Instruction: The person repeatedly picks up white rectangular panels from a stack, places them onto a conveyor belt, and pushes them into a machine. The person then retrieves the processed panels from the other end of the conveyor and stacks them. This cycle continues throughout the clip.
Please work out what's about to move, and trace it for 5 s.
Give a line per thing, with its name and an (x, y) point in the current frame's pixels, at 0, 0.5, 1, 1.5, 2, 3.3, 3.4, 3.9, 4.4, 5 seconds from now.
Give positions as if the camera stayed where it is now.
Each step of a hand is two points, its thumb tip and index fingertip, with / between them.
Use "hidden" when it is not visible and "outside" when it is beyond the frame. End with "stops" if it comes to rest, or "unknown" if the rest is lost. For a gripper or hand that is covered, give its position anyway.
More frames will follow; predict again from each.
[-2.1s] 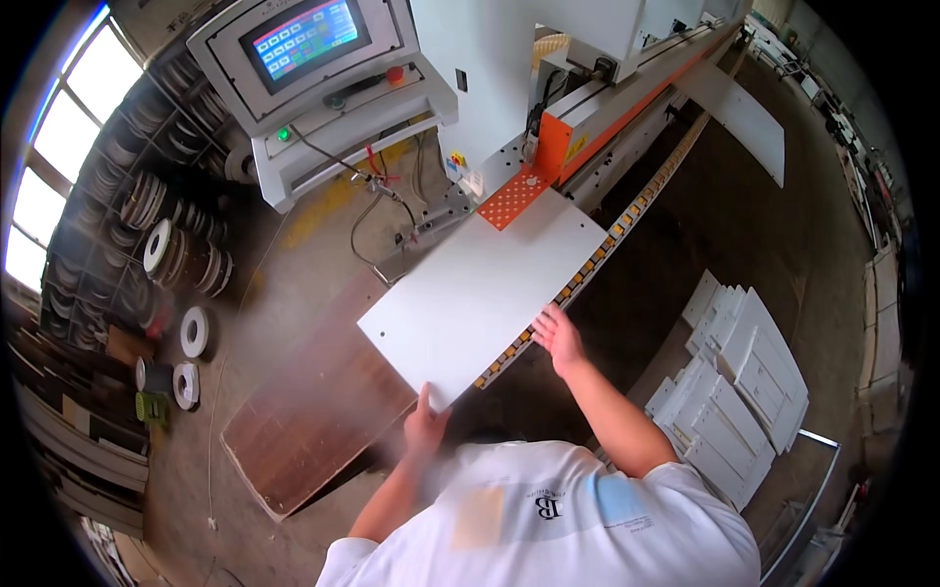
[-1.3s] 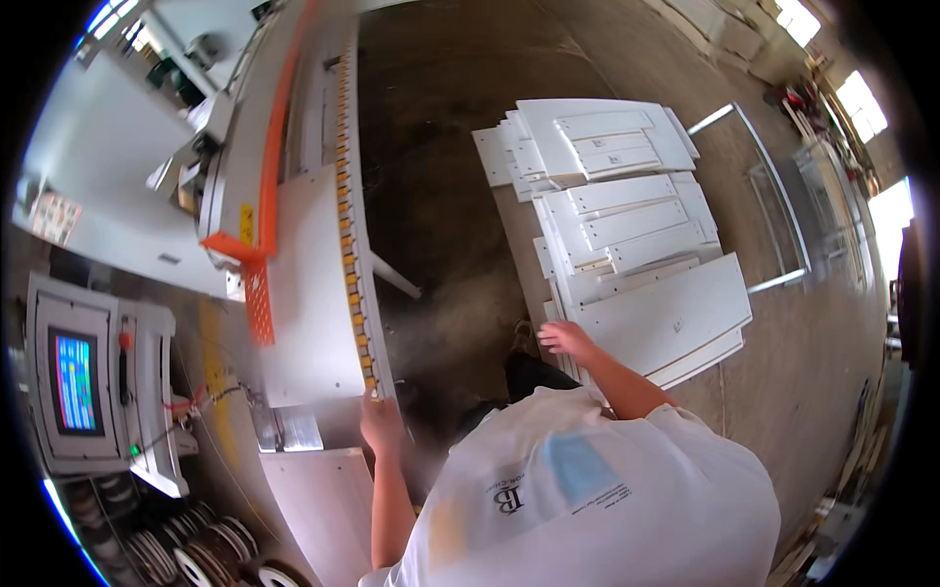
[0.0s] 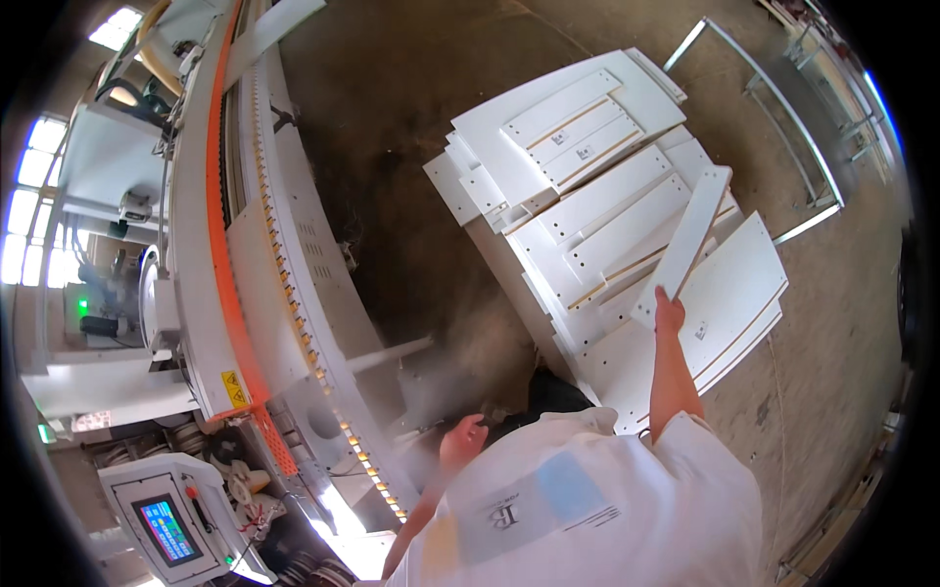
long narrow white panel: (684, 244) (498, 370) (400, 457) (307, 504) (294, 518) (278, 468) (277, 456) hidden hidden hidden
long narrow white panel: (630, 225) (630, 225) (630, 225) (630, 225) (630, 225) (630, 225) (630, 225) (630, 225) (632, 227) (622, 188)
left hand: (484, 429)/(480, 418) (439, 424)/(418, 400) (410, 484)/(384, 474) (380, 511)/(362, 517) (348, 510)/(342, 509) (320, 463)/(314, 459) (333, 455)/(320, 449) (381, 449)/(349, 437) (377, 449)/(346, 439) (380, 439)/(351, 432)
right hand: (658, 291)/(666, 295) (648, 318)/(622, 299) (501, 356)/(473, 347) (464, 424)/(443, 410) (497, 408)/(483, 389) (562, 385)/(561, 367) (562, 379)/(563, 362) (586, 297)/(583, 299) (601, 262)/(597, 274) (611, 292)/(620, 284)

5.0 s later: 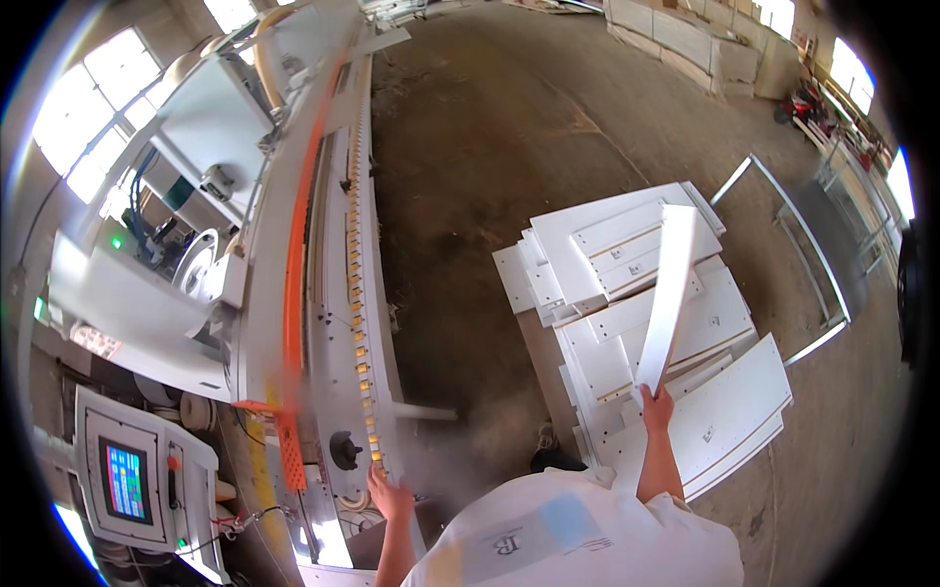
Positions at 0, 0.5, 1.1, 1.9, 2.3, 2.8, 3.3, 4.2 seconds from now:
long narrow white panel: (668, 299) (504, 440) (440, 500) (312, 517) (311, 505) (308, 471) (306, 431) hidden
long narrow white panel: (629, 317) (629, 317) (629, 317) (629, 317) (629, 317) (629, 317) (629, 317) (650, 304)
left hand: (400, 480)/(374, 465) (453, 485)/(433, 457) (427, 546)/(407, 536) (346, 547)/(334, 544) (341, 537)/(332, 533) (330, 496)/(319, 491) (405, 480)/(380, 470) (391, 501)/(365, 496)
right hand: (644, 388)/(651, 383) (632, 397)/(618, 386) (538, 442)/(528, 420) (547, 476)/(544, 457) (563, 478)/(565, 463) (566, 476)/(569, 462) (594, 451)/(594, 451) (624, 332)/(614, 339)

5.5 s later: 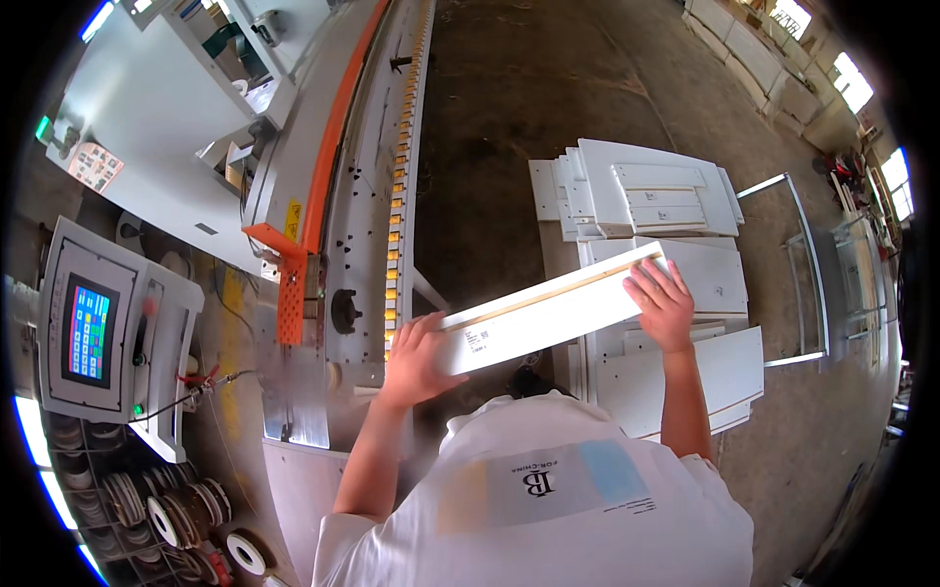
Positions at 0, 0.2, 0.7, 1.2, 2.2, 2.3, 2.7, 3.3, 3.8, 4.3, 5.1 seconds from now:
long narrow white panel: (546, 311) (483, 327) (325, 356) (297, 382) (313, 286) hidden hidden hidden hidden hidden hidden
narrow white grooved panel: (656, 176) (656, 176) (656, 176) (656, 176) (656, 176) (656, 176) (656, 176) (656, 176) (663, 179) (659, 178) (630, 195)
short white grooved panel: (661, 198) (661, 198) (661, 198) (661, 198) (661, 198) (661, 198) (661, 198) (661, 198) (661, 198) (661, 198) (629, 217)
short white grooved panel: (665, 216) (665, 216) (665, 216) (665, 216) (665, 216) (665, 216) (665, 216) (665, 216) (673, 221) (662, 202) (619, 222)
left hand: (459, 375)/(446, 339) (439, 392)/(423, 367) (354, 430)/(329, 425) (320, 413)/(310, 408) (416, 339)/(410, 319) (456, 331)/(455, 312) (517, 306)/(518, 293) (571, 230)/(574, 228) (617, 195)/(627, 180) (616, 200)/(625, 184) (585, 235)/(586, 216)
right hand: (644, 292)/(628, 281) (600, 298)/(599, 264) (550, 367)/(548, 341) (540, 372)/(541, 351) (580, 371)/(584, 366) (587, 373)/(588, 370) (608, 351)/(605, 357) (646, 251)/(645, 260) (659, 244)/(657, 252) (641, 214)/(647, 231) (596, 237)/(607, 251)

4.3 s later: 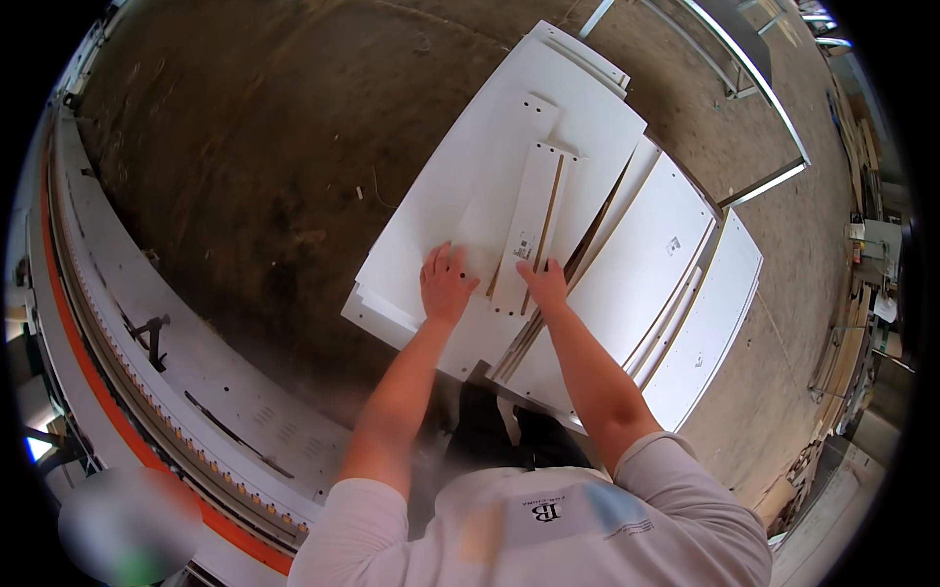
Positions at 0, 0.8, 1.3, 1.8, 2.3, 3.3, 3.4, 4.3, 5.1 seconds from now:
narrow white grooved panel: (495, 191) (488, 278) (487, 320) (476, 510) outside outside outside hidden hidden
short white grooved panel: (501, 266) (513, 297) (531, 331) (577, 404) (523, 514) (526, 566) (531, 571) (545, 557) (530, 559)
short white grooved panel: (533, 230) (509, 321) (534, 361) (573, 458) (529, 545) outside outside outside outside
left hand: (473, 280)/(461, 248) (491, 373)/(468, 349) (498, 393)/(457, 365) (502, 519)/(469, 523) (530, 581)/outside outside outside (554, 584)/outside outside
right hand: (519, 265)/(539, 261) (498, 347)/(520, 333) (536, 370)/(536, 359) (572, 457)/(561, 437) (541, 533)/(519, 513) (537, 577)/(524, 565) (540, 581)/(527, 571) (545, 572)/(531, 558) (538, 572)/(529, 557)

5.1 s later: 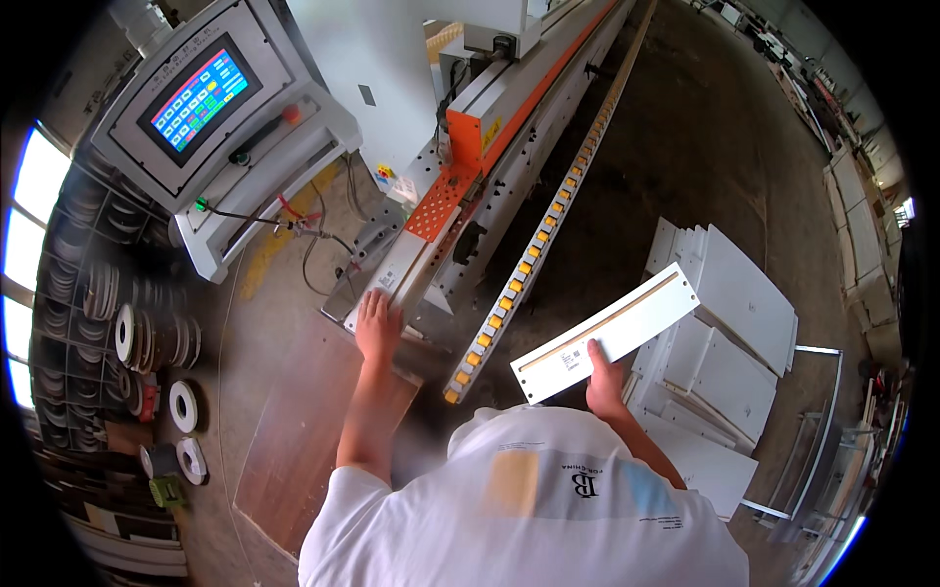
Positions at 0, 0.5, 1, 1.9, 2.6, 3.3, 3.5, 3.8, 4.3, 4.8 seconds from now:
short white grooved panel: (605, 333) (609, 334) (609, 336) (603, 329) (607, 330) (634, 340) (631, 330) (583, 316) (409, 274) (402, 272)
short white grooved panel: (401, 269) (395, 273) (398, 273) (400, 263) (408, 251) (452, 204) hidden hidden hidden hidden
left hand: (397, 309)/(385, 296) (396, 318)/(391, 308) (395, 318)/(385, 302) (395, 307)/(388, 296) (404, 292)/(397, 281) (525, 320)/(521, 291) (585, 383)/(589, 335) (536, 373)/(533, 332) (402, 323)/(387, 302) (393, 310)/(382, 297)
right hand: (594, 344)/(592, 337) (599, 345)/(594, 340) (597, 346)/(594, 341) (603, 333)/(595, 331) (606, 336)/(600, 335) (629, 349)/(623, 343) (622, 337)/(617, 332) (569, 351)/(565, 347) (585, 412)/(591, 406) unknown

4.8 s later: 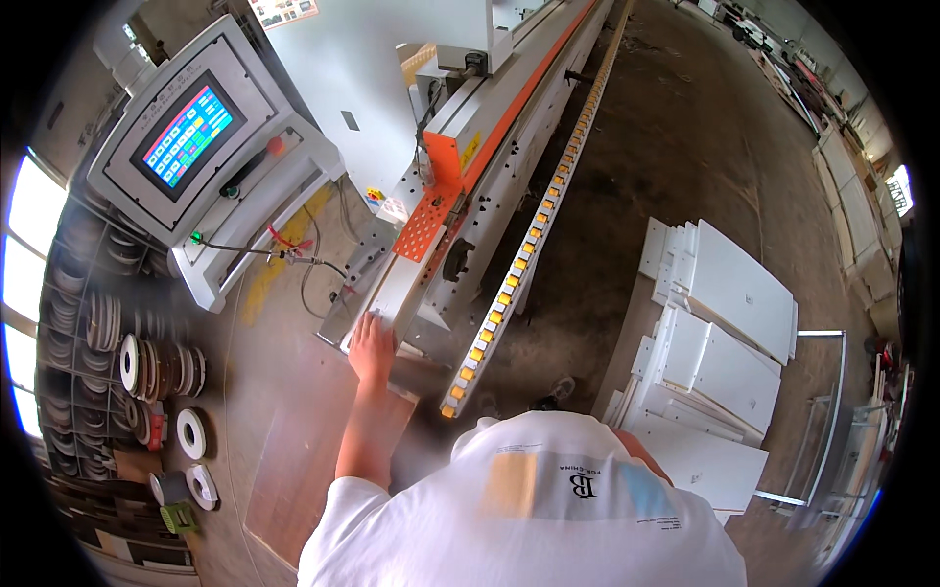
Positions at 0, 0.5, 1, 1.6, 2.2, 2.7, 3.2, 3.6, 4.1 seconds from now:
short white grooved panel: (394, 293) (394, 295) (396, 289) (400, 277) (404, 269) (425, 233) hidden hidden hidden
large white grooved panel: (699, 458) (699, 458) (699, 458) (699, 458) (699, 458) (699, 458) (699, 458) (699, 458) (715, 472)
left hand: (388, 330)/(377, 318) (386, 339)/(378, 324) (392, 324)/(387, 310) (397, 314)/(392, 301) (402, 306)/(396, 294) (447, 301)/(444, 282) (494, 352)/(500, 336) (492, 384)/(503, 367) (549, 425)/(549, 416)

